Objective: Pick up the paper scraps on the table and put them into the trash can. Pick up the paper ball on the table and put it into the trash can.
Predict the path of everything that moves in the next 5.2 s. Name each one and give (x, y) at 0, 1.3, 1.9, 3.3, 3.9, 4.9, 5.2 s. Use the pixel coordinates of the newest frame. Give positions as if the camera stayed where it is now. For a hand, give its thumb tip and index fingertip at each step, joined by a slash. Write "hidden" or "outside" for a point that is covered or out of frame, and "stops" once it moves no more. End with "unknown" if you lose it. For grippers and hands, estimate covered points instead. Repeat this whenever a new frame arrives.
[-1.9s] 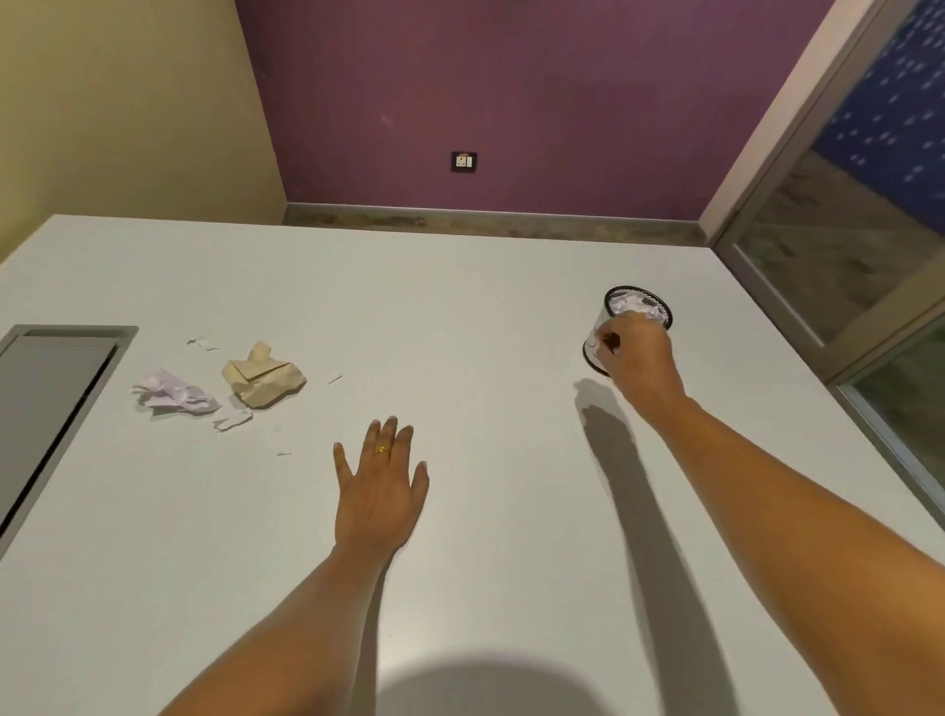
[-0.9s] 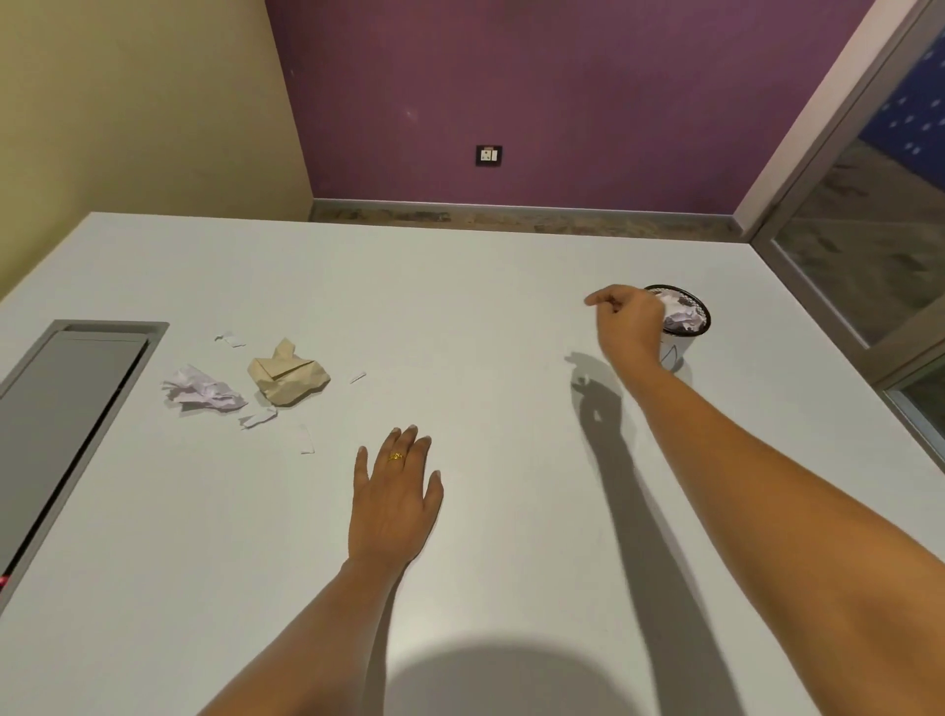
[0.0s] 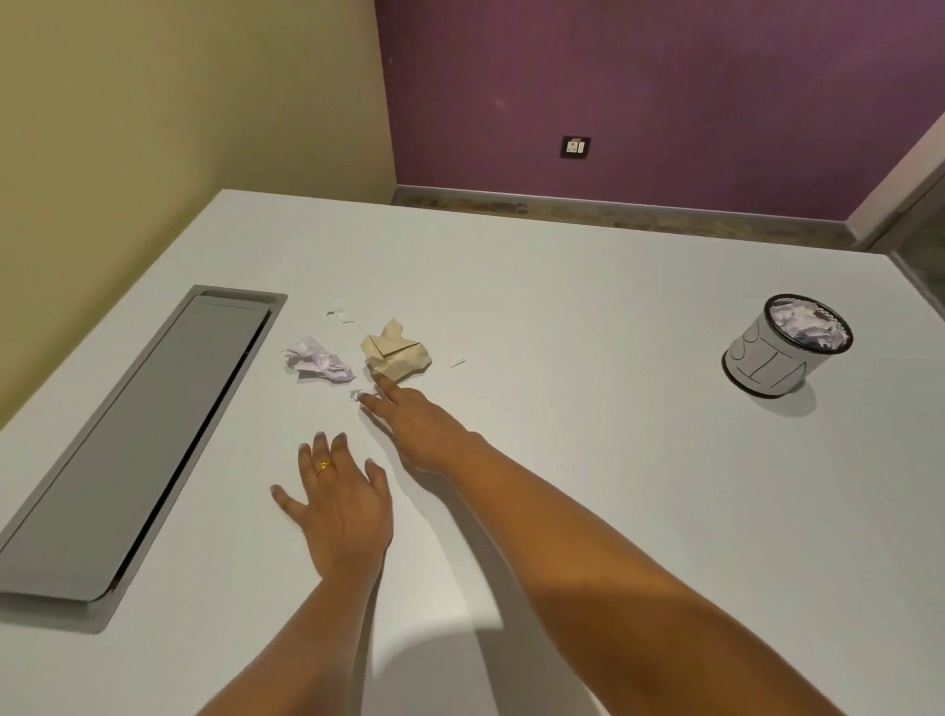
crumpled white paper scrap: (357, 396) (443, 444) (618, 418) (792, 316) hidden hidden hidden
left hand: (365, 466)/(337, 442) (372, 472)/(352, 447) (500, 455)/(481, 420) (511, 454)/(488, 421) stops
right hand: (394, 421)/(362, 386) (466, 439)/(450, 440) (640, 414)/(622, 412) (809, 321)/(786, 310) (519, 357)/(504, 348) (559, 400)/(551, 400) (590, 407)/(586, 411)

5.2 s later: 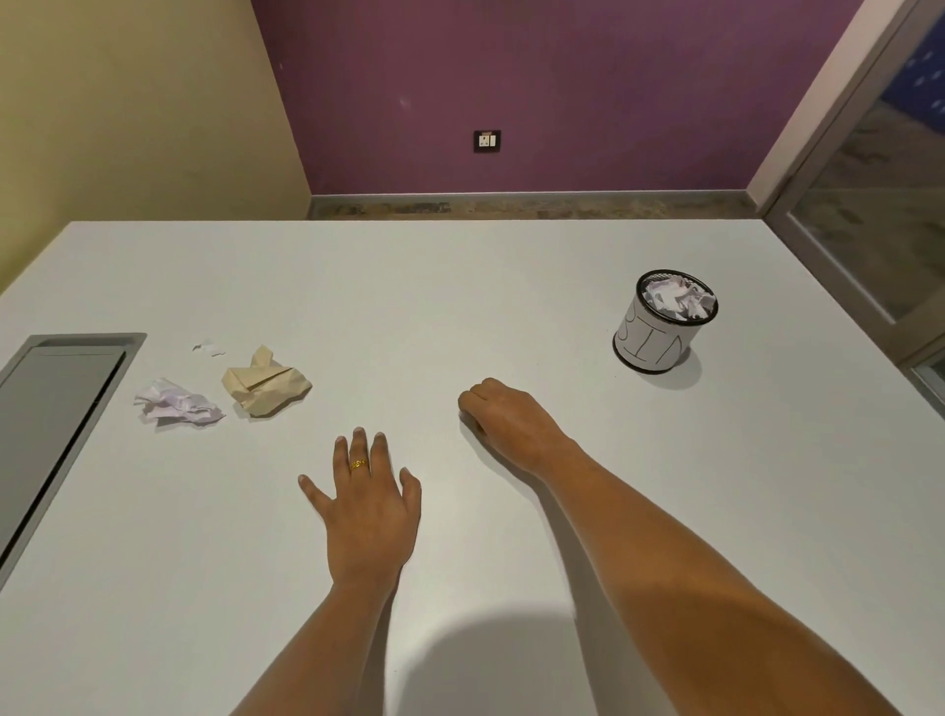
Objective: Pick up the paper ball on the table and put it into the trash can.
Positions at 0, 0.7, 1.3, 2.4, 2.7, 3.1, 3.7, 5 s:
crumpled beige paper ball: (266, 385) (266, 385) (266, 385) (296, 393) (357, 386) (436, 390) (636, 292) hidden
left hand: (398, 471)/(377, 437) (400, 473)/(377, 440) (399, 471)/(376, 435) (386, 483)/(362, 436) (401, 470)/(378, 437) (399, 470)/(376, 435) (402, 477)/(378, 446) (404, 477)/(381, 462)
right hand: (479, 410)/(477, 414) (701, 312)/(681, 301) (635, 307)/(625, 296) (306, 400)/(286, 371) (363, 391)/(348, 364) (440, 388)/(437, 398) (647, 316)/(660, 264) (675, 296)/(655, 304)

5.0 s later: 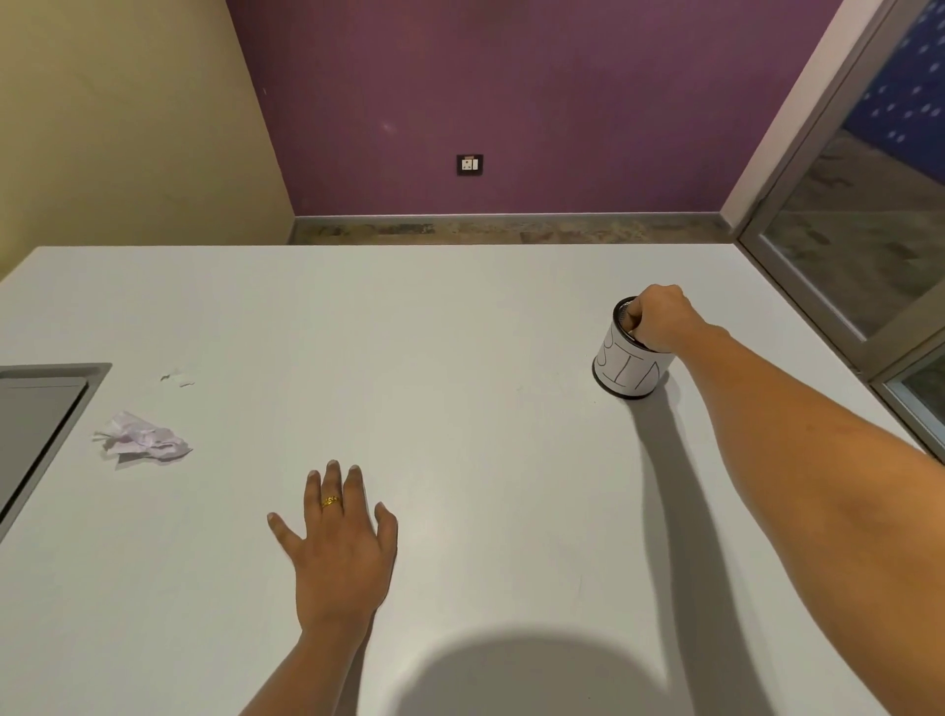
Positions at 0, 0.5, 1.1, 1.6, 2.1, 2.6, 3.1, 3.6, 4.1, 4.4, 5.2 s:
left hand: (379, 512)/(356, 495) (379, 510)/(355, 486) (379, 510)/(355, 486) (378, 509)/(355, 483) (380, 511)/(355, 488) (380, 510)/(353, 485) (375, 511)/(353, 483) (379, 510)/(355, 487) (380, 509)/(354, 482) (379, 510)/(354, 485) (280, 545)/(266, 506)
right hand: (650, 322)/(632, 329) (640, 326)/(634, 332) (645, 333)/(624, 347) (632, 328)/(624, 335) (633, 321)/(622, 313) (636, 324)/(637, 319) (642, 323)/(639, 322) (636, 325)/(644, 323) (648, 331)/(634, 330) (664, 320)/(645, 314) (413, 505)/(405, 490)

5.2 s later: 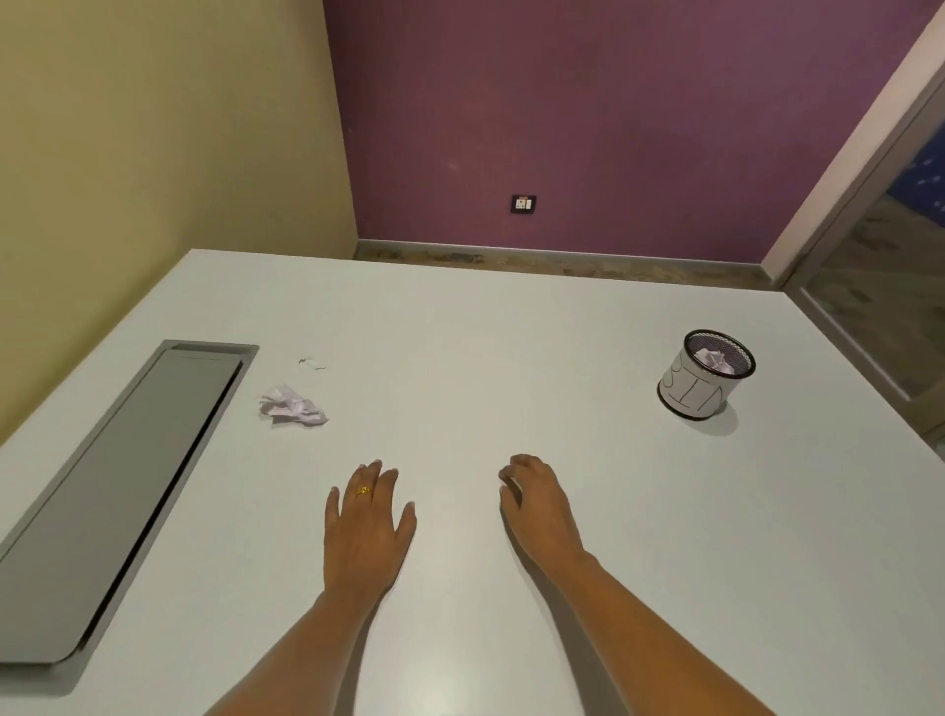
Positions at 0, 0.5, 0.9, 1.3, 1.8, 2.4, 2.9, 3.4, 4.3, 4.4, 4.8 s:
crumpled white paper ball: (292, 407) (292, 407) (332, 422) (374, 438) (431, 459) (630, 409) (716, 337) (699, 353) hidden hidden hidden
left hand: (405, 501)/(390, 470) (303, 497)/(277, 475) (305, 490)/(277, 471) (300, 493)/(275, 476) (297, 509)/(279, 489) (517, 482)/(503, 455) (560, 470)/(540, 443) (561, 476)/(537, 465) (559, 476)/(535, 465) (558, 477)/(535, 466) (559, 474)/(539, 454)
right hand: (511, 482)/(501, 471) (333, 442)/(332, 401) (300, 435)/(280, 394) (323, 433)/(314, 419) (448, 459)/(443, 460) (654, 415)/(633, 412) (701, 331)/(713, 333) (719, 348)/(711, 341) (705, 360)/(694, 363) (707, 360)/(692, 363) (702, 351)/(699, 347)

